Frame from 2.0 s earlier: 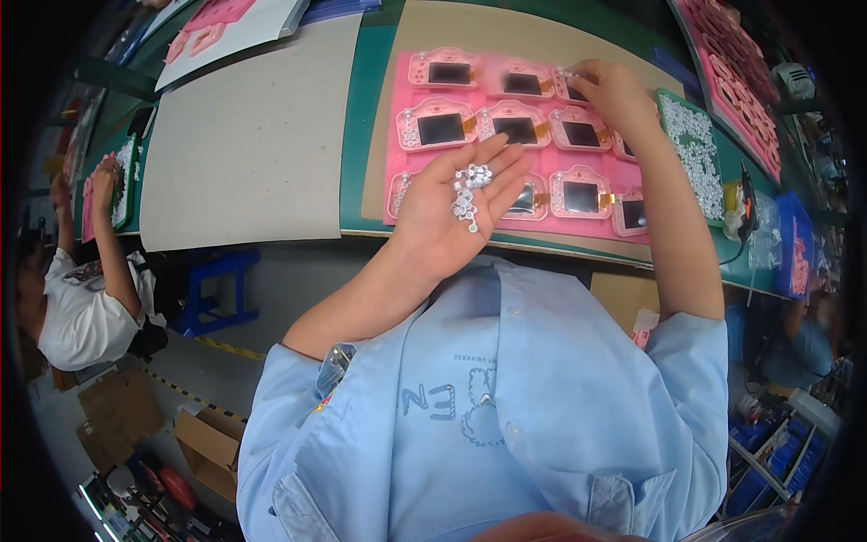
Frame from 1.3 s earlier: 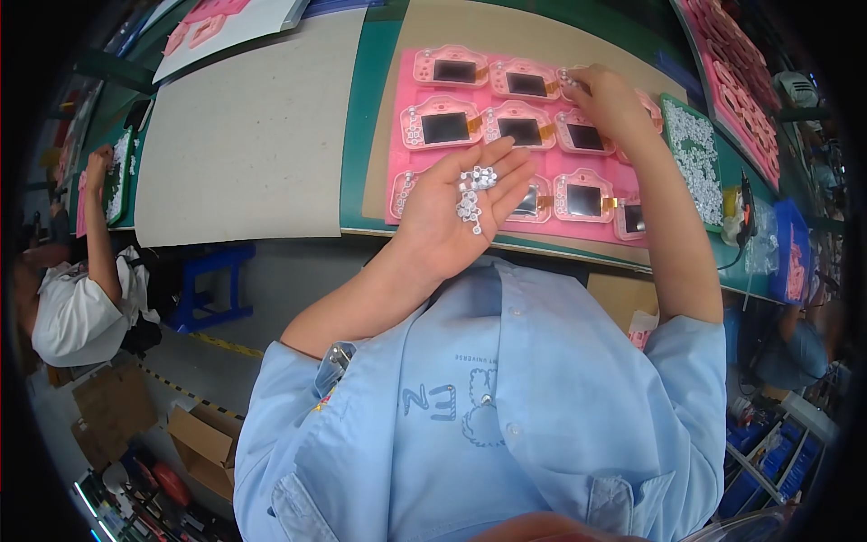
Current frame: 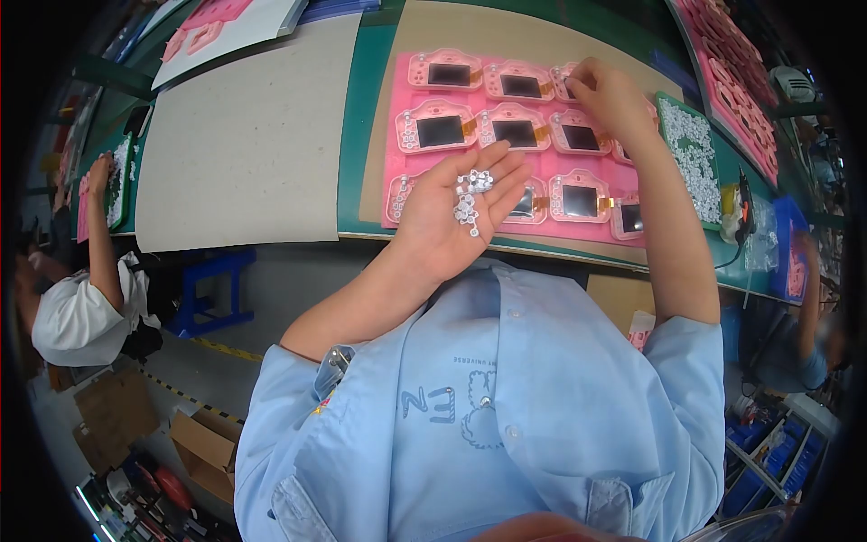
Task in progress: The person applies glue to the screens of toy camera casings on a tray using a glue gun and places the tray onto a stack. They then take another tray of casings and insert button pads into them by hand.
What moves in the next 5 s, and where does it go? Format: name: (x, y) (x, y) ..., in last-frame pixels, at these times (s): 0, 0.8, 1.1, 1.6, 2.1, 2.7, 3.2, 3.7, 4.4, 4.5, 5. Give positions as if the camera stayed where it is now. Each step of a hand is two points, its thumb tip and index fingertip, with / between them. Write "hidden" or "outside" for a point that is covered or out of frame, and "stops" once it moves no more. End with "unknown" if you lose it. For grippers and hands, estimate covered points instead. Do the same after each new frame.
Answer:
handful of white button pads: (470, 194) (471, 195) (470, 195) (468, 194) (470, 192) (475, 193) (475, 195) (467, 193) (456, 190) stops
white button pad: hidden hidden hidden hidden hidden (494, 175) (502, 179) (523, 91) (493, 84) stops
right hand: (573, 82)/(578, 79) (563, 84)/(567, 81) (568, 89)/(564, 82) (581, 99)/(570, 94) (526, 183)/(514, 166) (508, 175)/(502, 166) (516, 192)/(501, 167) (532, 94)/(525, 80) (497, 85)/(499, 83) (499, 85)/(502, 85) (516, 121)/(499, 106)

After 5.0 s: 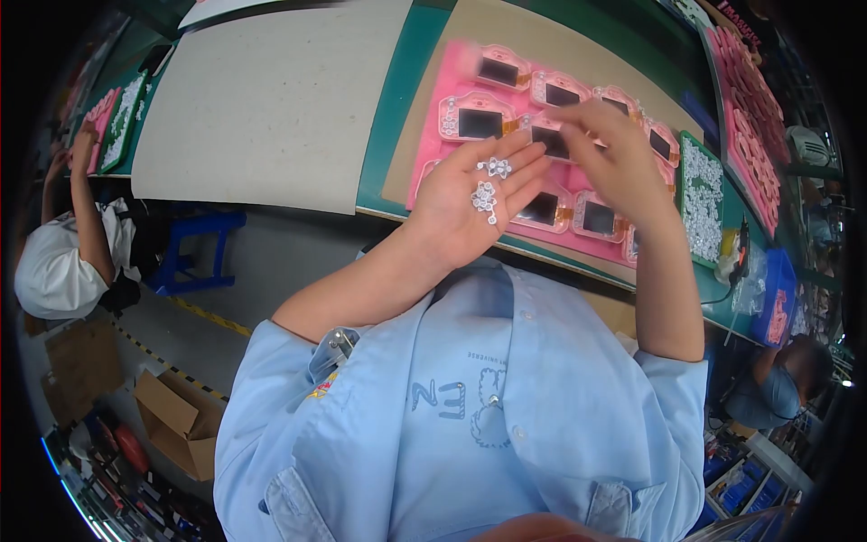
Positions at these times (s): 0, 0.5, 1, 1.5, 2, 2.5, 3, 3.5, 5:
handful of white button pads: (489, 183) (494, 204) (493, 195) (482, 177) (464, 167) (466, 163) (479, 160) (463, 152) (402, 141)
white button pad: hidden hidden hidden hidden hidden hidden (472, 194) (512, 124) (467, 60)
left hand: (491, 141)/(526, 138) (494, 143)/(531, 148) (494, 146)/(530, 148) (481, 130)/(509, 129) (473, 115)/(495, 115) (469, 113)/(493, 113) (470, 128)/(512, 121) (454, 126)/(486, 125) (390, 116)/(421, 105)
right hand: (568, 132)/(552, 114) (525, 213)/(498, 191) (539, 179)/(537, 166) unknown

